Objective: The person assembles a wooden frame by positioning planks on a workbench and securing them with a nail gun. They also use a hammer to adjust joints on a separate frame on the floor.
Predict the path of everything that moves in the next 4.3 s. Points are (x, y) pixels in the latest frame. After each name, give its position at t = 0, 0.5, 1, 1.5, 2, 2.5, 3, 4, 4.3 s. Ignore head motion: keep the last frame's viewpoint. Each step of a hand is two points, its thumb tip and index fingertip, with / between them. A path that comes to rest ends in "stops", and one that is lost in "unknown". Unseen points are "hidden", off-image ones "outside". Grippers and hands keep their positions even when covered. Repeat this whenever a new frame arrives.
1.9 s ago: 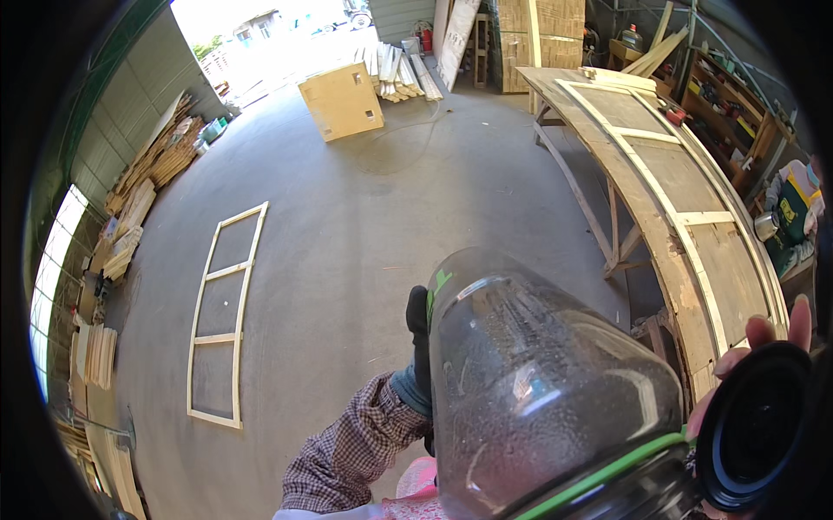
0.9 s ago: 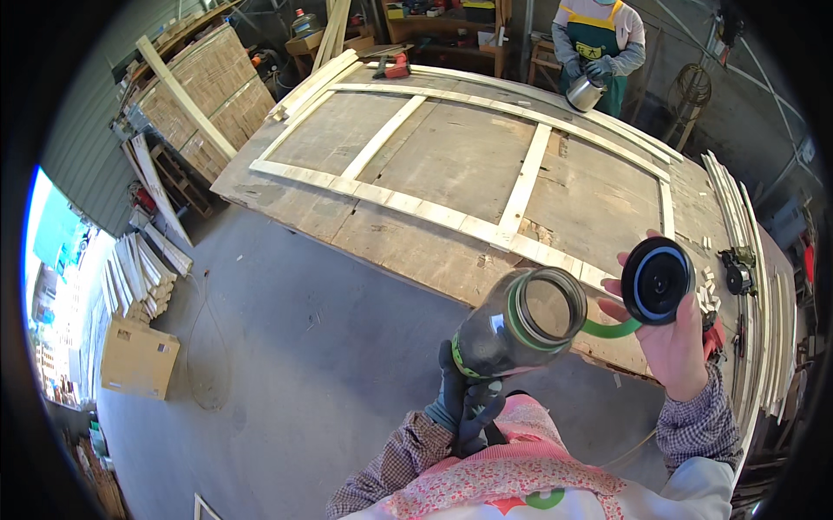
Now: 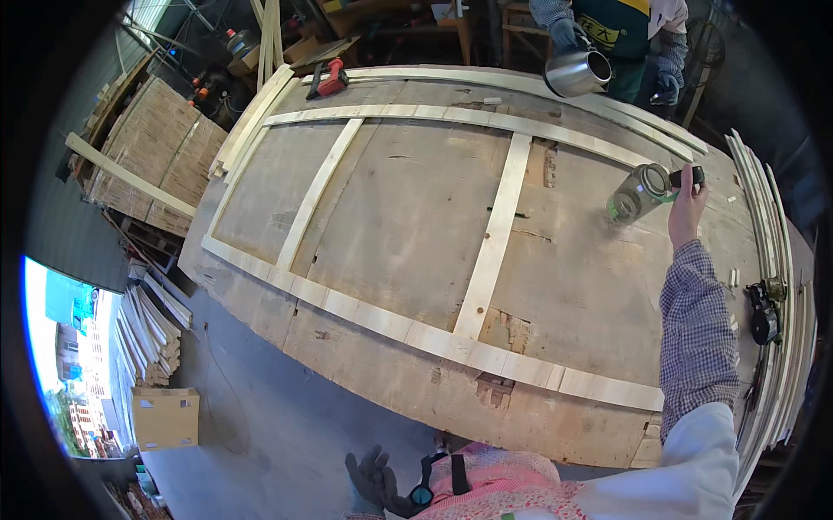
clear water bottle with green strap and black lid: (640, 194) (626, 178) stops
left hand: (344, 455)/(376, 449) (358, 459)/(373, 454) (323, 436)/(351, 424) (376, 423)/(402, 417) outside outside outside outside unknown
right hand: (688, 167)/(691, 171) (644, 200)/(665, 205) (528, 367)/(527, 355) (465, 486)/(471, 479) outside outside outside outside unknown

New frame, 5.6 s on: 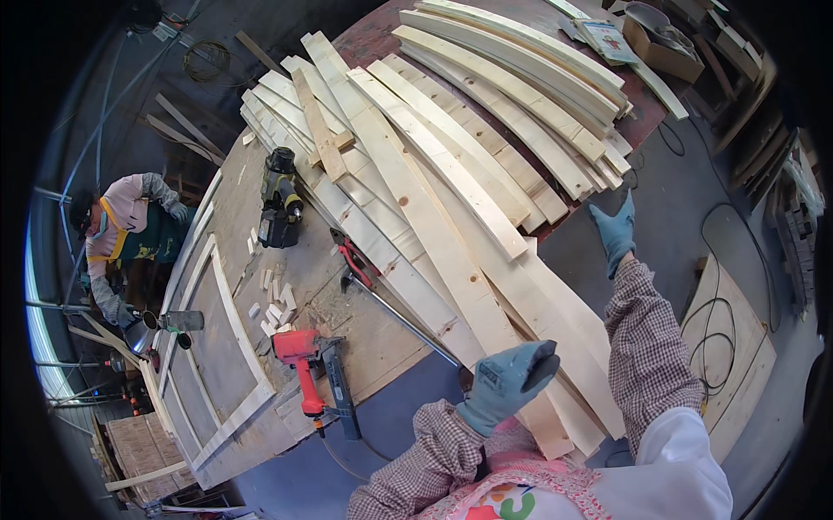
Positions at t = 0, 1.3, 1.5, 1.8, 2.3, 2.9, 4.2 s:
short pale wooden plank: hidden hidden hidden hidden hidden (489, 107) (337, 449)
short pale wooden plank: hidden hidden hidden hidden hidden (485, 116) (344, 427)
short pale wooden plank with a knot: hidden hidden hidden hidden hidden (487, 111) (348, 427)
left hand: (547, 371)/(545, 354) (429, 454)/(426, 441) (428, 454)/(424, 441) (437, 453)/(432, 440) (443, 443)/(438, 431) (434, 429)/(434, 417) (413, 519)/(401, 481)
right hand: (596, 202)/(624, 182) (580, 183)/(581, 133) (587, 197)/(586, 143) (591, 204)/(583, 159) (590, 192)/(567, 160) (588, 207)/(574, 165) outside/(475, 518)

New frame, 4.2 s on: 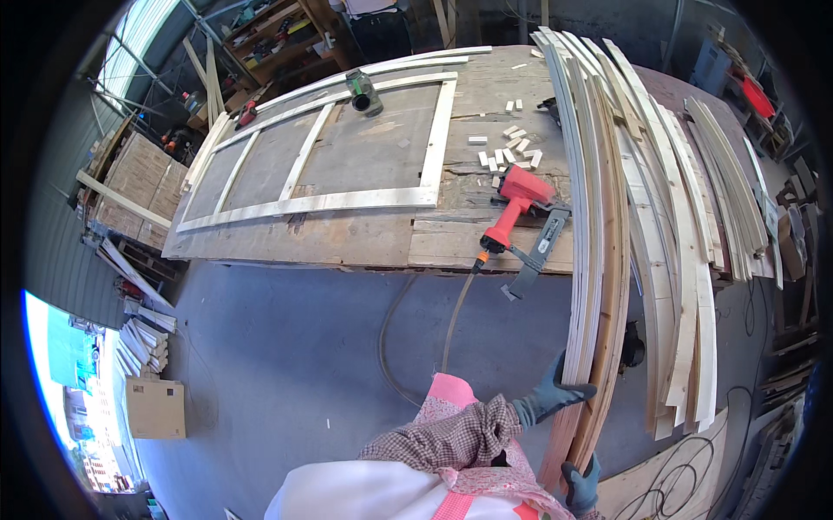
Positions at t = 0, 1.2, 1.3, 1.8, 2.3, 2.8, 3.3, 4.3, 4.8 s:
short pale wooden plank: (601, 260) (447, 125) (449, 126) (431, 124) (431, 124) (431, 124) (431, 124) (397, 136) (314, 124)
short pale wooden plank: (584, 260) (219, 197) (223, 186) (256, 160) (281, 158) (266, 160) (302, 148) stops
short pale wooden plank with a knot: (594, 260) (227, 202) (232, 194) (276, 166) (298, 146) (305, 141) (337, 107) (449, 120) (446, 127)
left hand: (591, 388)/(580, 348) (251, 234)/(250, 234) (252, 221)/(253, 221) (272, 181)/(281, 182) (287, 168)/(296, 169) (269, 175)/(276, 173) (292, 165)/(285, 162) (380, 185)/(379, 170) (285, 207)/(281, 184)
right hand: (564, 467)/(577, 444) (439, 201)/(467, 191) (441, 202)/(469, 193) (327, 212)/(348, 196) (279, 206)/(301, 202) (291, 211)/(311, 202) (308, 232)/(337, 213) (440, 215)/(468, 203) (453, 216)/(476, 200)

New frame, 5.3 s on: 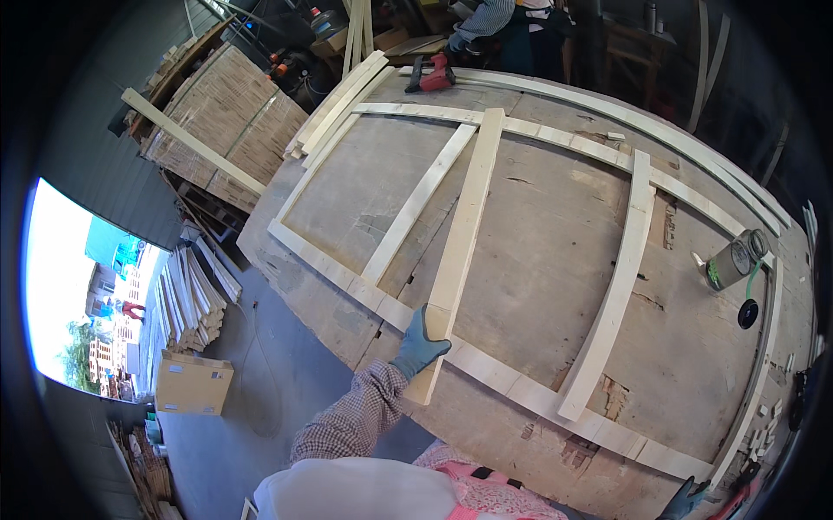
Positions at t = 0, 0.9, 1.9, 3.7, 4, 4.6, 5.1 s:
clear water bottle with green strap and black lid: (735, 260) (735, 260) (735, 260) hidden hidden hidden (294, 417)
short pale wooden plank: (462, 247) (419, 203) (419, 203) (419, 203) (419, 203) (419, 203) hidden
left hand: (451, 344)/(431, 306) (477, 341)/(498, 336) (390, 434)/(400, 455) (366, 515)/outside outside outside outside
right hand: (693, 475)/(710, 475) (532, 379)/(531, 360) (746, 319)/(761, 312) unknown

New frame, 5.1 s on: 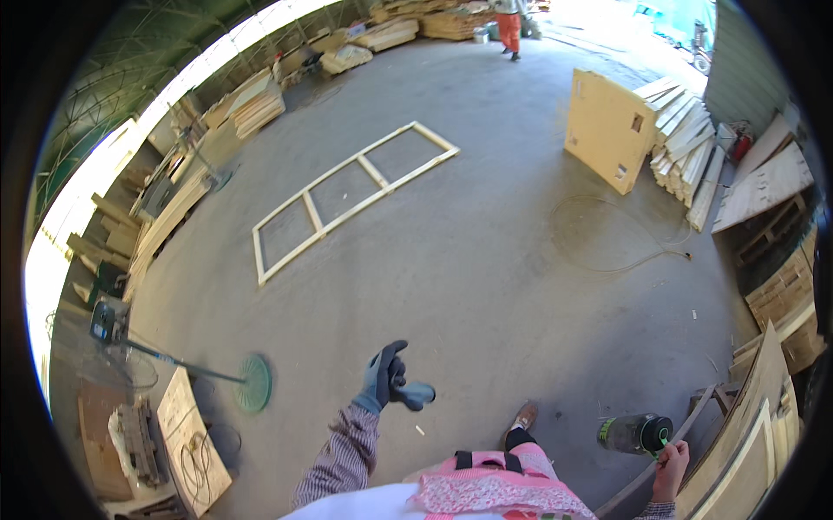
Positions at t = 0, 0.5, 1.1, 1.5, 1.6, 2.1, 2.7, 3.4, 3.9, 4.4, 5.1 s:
clear water bottle with green strap and black lid: (634, 434) (639, 359) (662, 272) (663, 229) (663, 224) (674, 182) (681, 144) (669, 114) (670, 120) (631, 68) hidden
metal staple gun with orange trim: hidden hidden hidden hidden hidden (528, 22) (543, 55) (618, 83) (614, 95) (597, 91) (514, 103)
left hand: (396, 347)/(407, 347) (462, 264)/(455, 253) (525, 95)/(514, 99) (532, 70)/(516, 74) (534, 66)/(518, 69) (536, 44)/(517, 46) (541, 66)/(533, 70) (606, 103)/(608, 108) (612, 119)/(614, 124) (604, 123)/(597, 124) (500, 105)/(490, 104)
right hand: (670, 445)/(676, 446) (667, 354)/(672, 355) (685, 276)/(688, 278) (679, 237)/(683, 239) (680, 232)/(683, 234) (683, 188)/(681, 190) (696, 145)/(699, 145) (676, 113)/(677, 114) (677, 114)/(682, 113) (630, 81)/(626, 78) (521, 109)/(523, 110)

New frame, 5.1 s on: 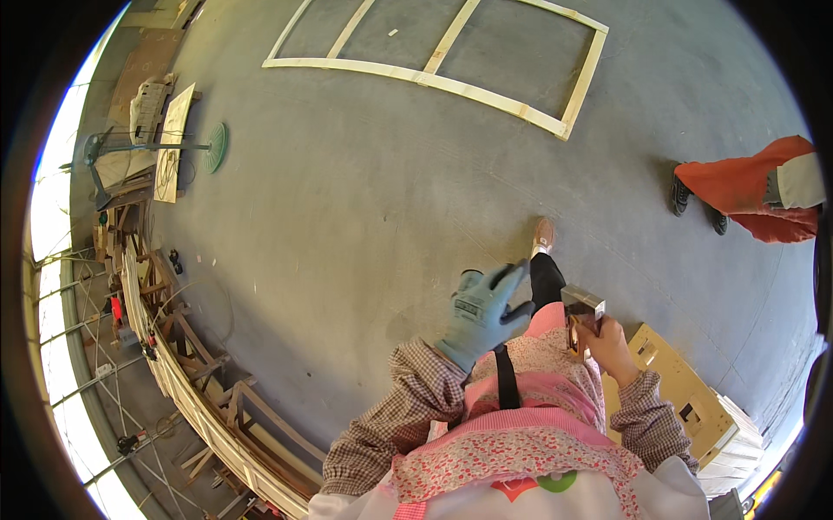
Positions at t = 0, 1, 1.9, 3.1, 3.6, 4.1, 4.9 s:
metal staple gun with orange trim: (584, 318) (526, 114) (527, 113) (528, 113) (528, 111) (529, 114) (527, 124)
left hand: (524, 302)/(523, 267) (483, 104)/(483, 96) (519, 120)/(510, 118) (516, 153)/(520, 157) (523, 158)/(527, 158) (518, 161)/(524, 163) (514, 169)/(524, 165)
right hand: (581, 328)/(592, 327) (524, 132)/(531, 139) (520, 129)/(526, 139) (521, 129)/(525, 139) (522, 129)/(526, 138) (521, 130)/(526, 142) (515, 138)/(521, 152)

